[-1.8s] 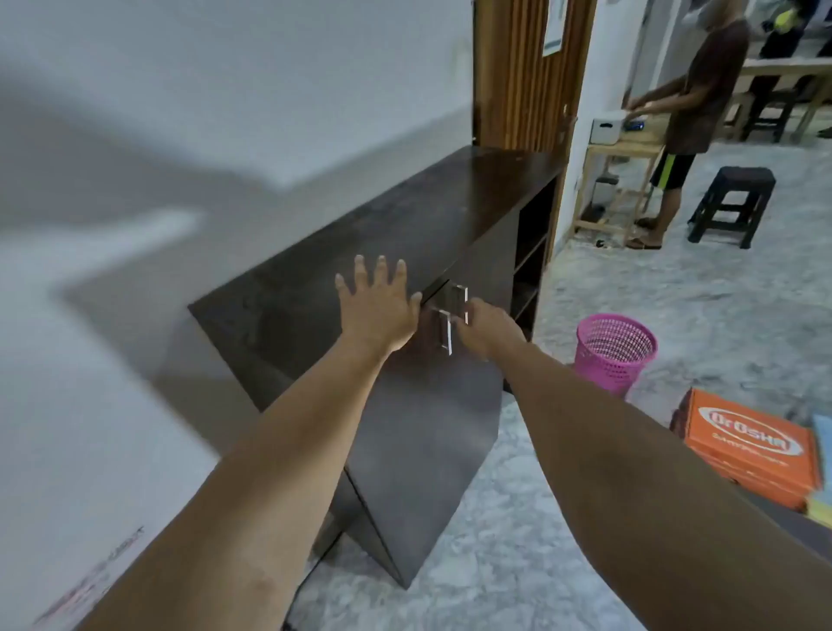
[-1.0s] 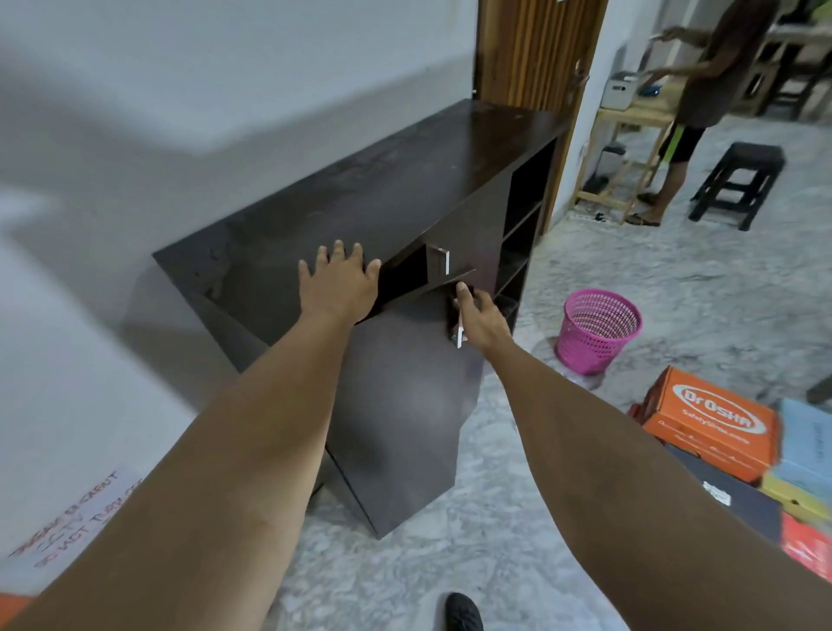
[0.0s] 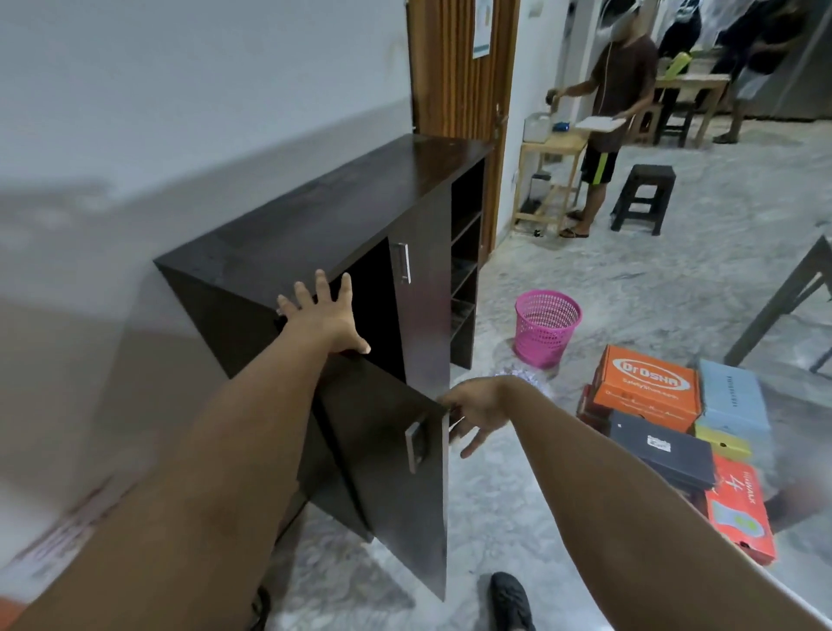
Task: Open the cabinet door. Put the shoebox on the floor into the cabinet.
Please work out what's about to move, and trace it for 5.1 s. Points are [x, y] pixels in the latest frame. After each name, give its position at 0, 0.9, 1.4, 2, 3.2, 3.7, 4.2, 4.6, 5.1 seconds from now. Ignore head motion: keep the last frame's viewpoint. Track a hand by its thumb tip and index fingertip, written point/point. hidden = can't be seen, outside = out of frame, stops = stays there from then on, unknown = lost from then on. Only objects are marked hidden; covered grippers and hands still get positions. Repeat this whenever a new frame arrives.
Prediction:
dark cabinet door, left-hinged: [390, 462] [451, 369] stops
dark cabinet door, right-hinged: [424, 293] [435, 287] [471, 290] [504, 282] [469, 368] stops
black Onitsuka Tiger shoebox: [660, 449] [660, 449] [660, 449] [660, 449] [660, 449] [660, 449] [663, 435] [650, 452] [520, 459]
left hand: [370, 351]/[344, 274] [382, 232]/[368, 216] [383, 231]/[369, 217] [384, 231]/[369, 218] [592, 339]/[576, 336] [645, 396]/[628, 388] [635, 432]/[618, 424] [609, 444]/[599, 446] [489, 469]/[479, 482]
right hand: [437, 412]/[427, 426] [399, 257]/[412, 259] [477, 252]/[479, 254] [526, 215]/[559, 215] [652, 364]/[677, 364] [743, 412]/[765, 418] [699, 452]/[720, 462] [688, 478]/[700, 477] [555, 477]/[561, 465]

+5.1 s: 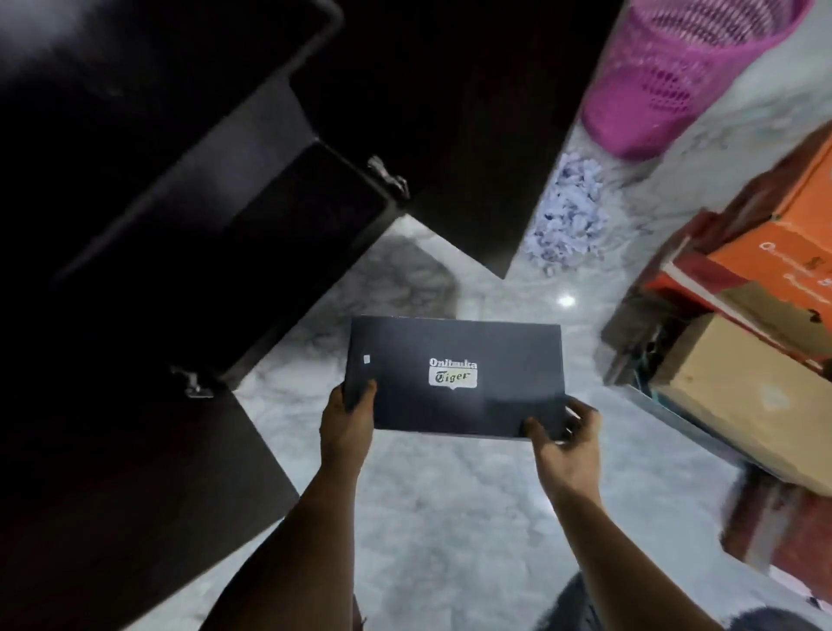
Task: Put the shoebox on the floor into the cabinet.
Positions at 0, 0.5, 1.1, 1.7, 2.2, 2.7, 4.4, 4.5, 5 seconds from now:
black Onitsuka Tiger shoebox: [454, 377] [258, 292] [192, 290] [209, 311] stops
tan shoebox with diamond logo: [754, 397] [754, 397] [754, 397] [754, 397] [733, 374] [692, 367] [148, 278] [149, 281] hidden
left hand: [374, 380]/[364, 385] [232, 335]/[217, 343] [178, 311]/[185, 321] [388, 315]/[382, 333] [659, 360]/[640, 338] [638, 360]/[626, 357] [146, 295]/[154, 304] [159, 297]/[163, 301] [384, 304]/[383, 306]
right hand: [527, 426]/[555, 403] [310, 279]/[320, 260] [259, 272]/[259, 229] [450, 328]/[458, 315] [803, 408]/[828, 412] [746, 416]/[762, 422] [213, 270]/[199, 226] [220, 271]/[210, 222] [457, 315]/[476, 289]

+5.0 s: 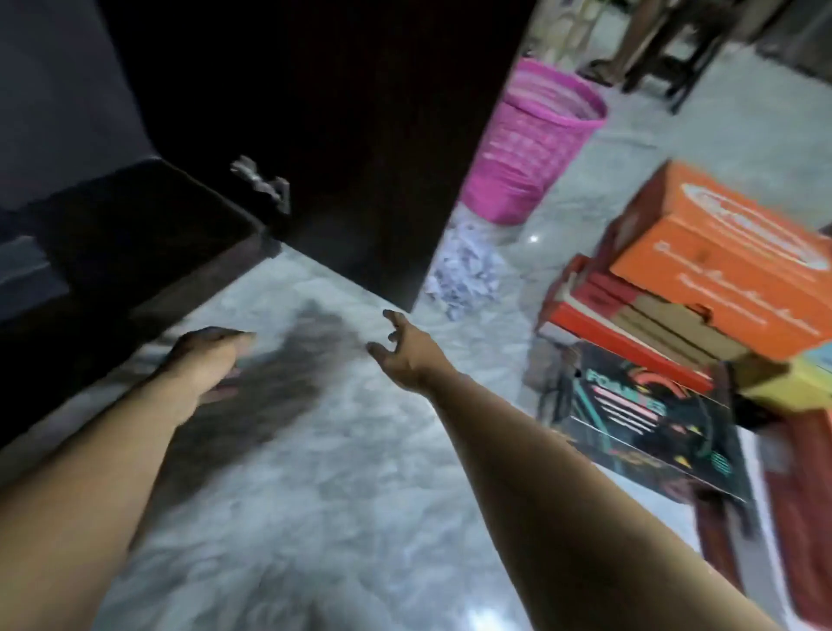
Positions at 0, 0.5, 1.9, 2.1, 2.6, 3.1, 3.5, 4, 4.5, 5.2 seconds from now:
black patterned Foamies shoebox: [646, 423] [646, 420] [305, 391] [167, 304] outside outside outside stops
red GoWalk 4 shoebox: [799, 507] [799, 507] [799, 507] [799, 507] [799, 507] [799, 507] [799, 507] [799, 507] outside [617, 415]
left hand: [252, 335]/[249, 341] [598, 382]/[584, 378] [238, 431]/[196, 444] [66, 364]/[10, 373] outside outside [31, 277]/[33, 290] [642, 381]/[628, 378] outside [631, 426]/[596, 412]
right hand: [368, 343]/[389, 313] [714, 417]/[715, 429] [402, 375]/[415, 357] [308, 297]/[337, 289] outside/[36, 83] outside [207, 277]/[233, 264] [739, 390]/[727, 395] outside [690, 480]/[679, 473]

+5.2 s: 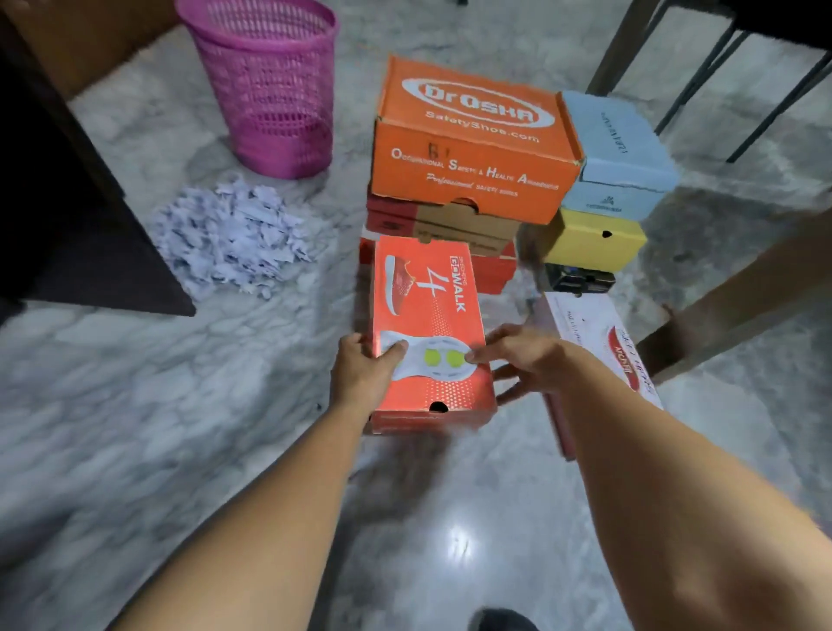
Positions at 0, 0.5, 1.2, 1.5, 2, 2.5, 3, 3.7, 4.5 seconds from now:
red GoWalk 4 shoebox: [429, 328] [230, 423] outside outside outside outside stops
white and red Skechers shoebox: [598, 351] [598, 351] [598, 351] [598, 351] [598, 351] [598, 351] [597, 370] [389, 409] outside
left hand: [404, 340]/[375, 341] [190, 457]/[191, 460] outside outside outside [189, 348]/[189, 348] [561, 381]/[540, 367] [382, 400]/[379, 385] outside
right hand: [469, 365]/[468, 361] [279, 426]/[282, 420] outside outside outside [262, 307]/[270, 305] [603, 388]/[637, 386] [429, 422]/[430, 420] outside

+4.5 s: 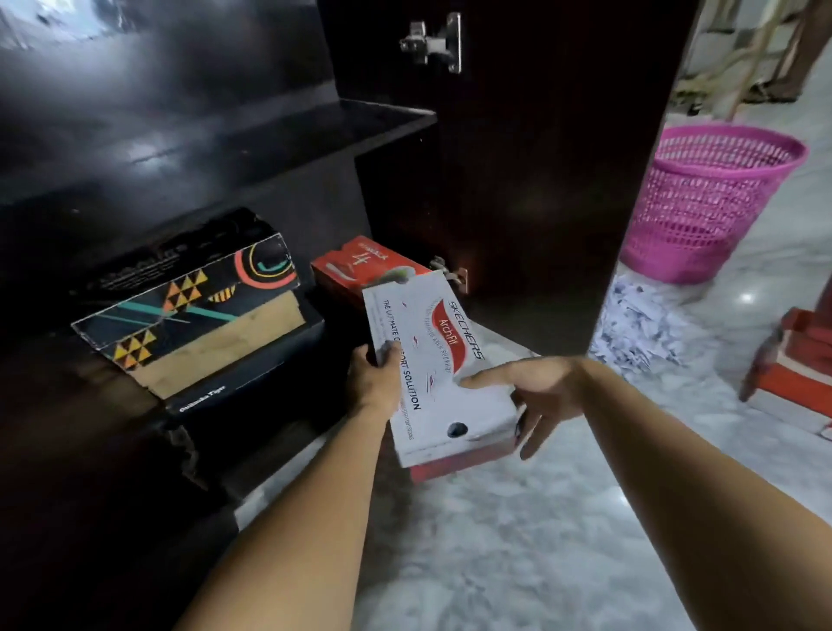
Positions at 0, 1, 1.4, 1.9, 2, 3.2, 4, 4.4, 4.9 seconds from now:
white and red Skechers shoebox: [439, 371] [361, 240] [390, 227] stops
left hand: [394, 339]/[377, 349] [394, 282]/[379, 265] [477, 348]/[472, 349] [793, 312]/[779, 308] outside outside [768, 111]/[756, 185] outside outside
right hand: [464, 389]/[474, 399] [400, 272]/[394, 273] [521, 332]/[521, 335] outside outside outside unknown

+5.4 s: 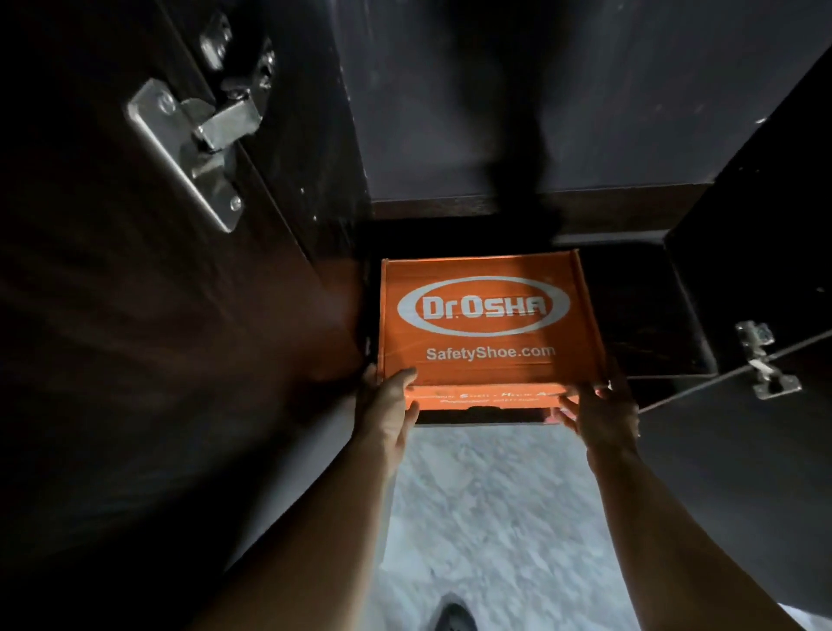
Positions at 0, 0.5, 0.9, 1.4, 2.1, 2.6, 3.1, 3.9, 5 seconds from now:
orange Dr. Osha shoebox: [487, 328] [501, 287] [500, 281] [549, 358] stops
tan and red Skechers Performance shoebox: outside outside outside outside outside outside outside [603, 472] [476, 239]
left hand: [416, 374]/[395, 365] [439, 329]/[435, 329] [445, 344]/[410, 335] [550, 476]/[531, 436] outside outside outside [535, 506]/[516, 493] [438, 269]/[433, 297]
right hand: [573, 386]/[595, 358] [557, 344]/[577, 328] [559, 322]/[601, 324] [653, 515]/[690, 521] outside outside outside [725, 627]/[732, 601] [563, 271]/[595, 275]

